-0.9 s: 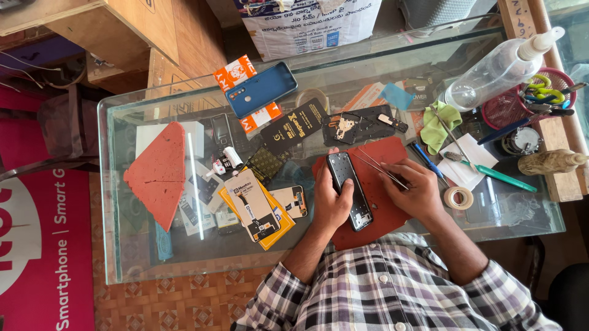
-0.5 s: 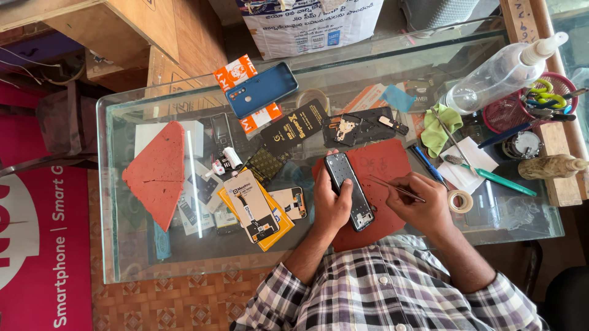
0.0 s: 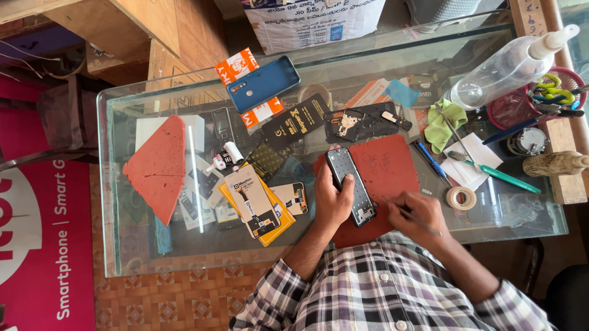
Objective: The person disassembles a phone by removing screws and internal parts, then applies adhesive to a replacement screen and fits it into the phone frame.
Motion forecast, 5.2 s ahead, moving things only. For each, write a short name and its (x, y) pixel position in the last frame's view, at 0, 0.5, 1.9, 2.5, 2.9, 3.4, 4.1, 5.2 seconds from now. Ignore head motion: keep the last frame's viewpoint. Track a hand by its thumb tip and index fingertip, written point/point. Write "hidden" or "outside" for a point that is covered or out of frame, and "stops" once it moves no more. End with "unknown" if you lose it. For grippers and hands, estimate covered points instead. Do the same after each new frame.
metal tweezers: (413, 218) (410, 233) (396, 222) (391, 209) (387, 207) (381, 193) (370, 177) (375, 183)
right hand: (390, 206)/(394, 204) (391, 225)/(391, 219) (376, 208)/(378, 205) (373, 197)/(376, 194) (371, 195)/(372, 191) (362, 182)/(366, 178) (353, 166)/(355, 161) (356, 172)/(361, 169)

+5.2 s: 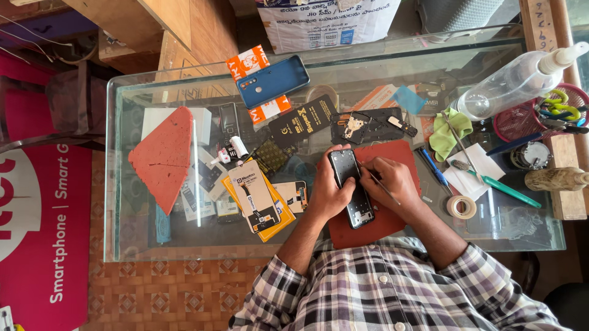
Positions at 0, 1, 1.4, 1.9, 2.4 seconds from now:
right hand: (363, 173)/(368, 171) (359, 178)/(364, 172) (361, 173)/(367, 171) (357, 165)/(360, 159) (357, 165)/(359, 159)

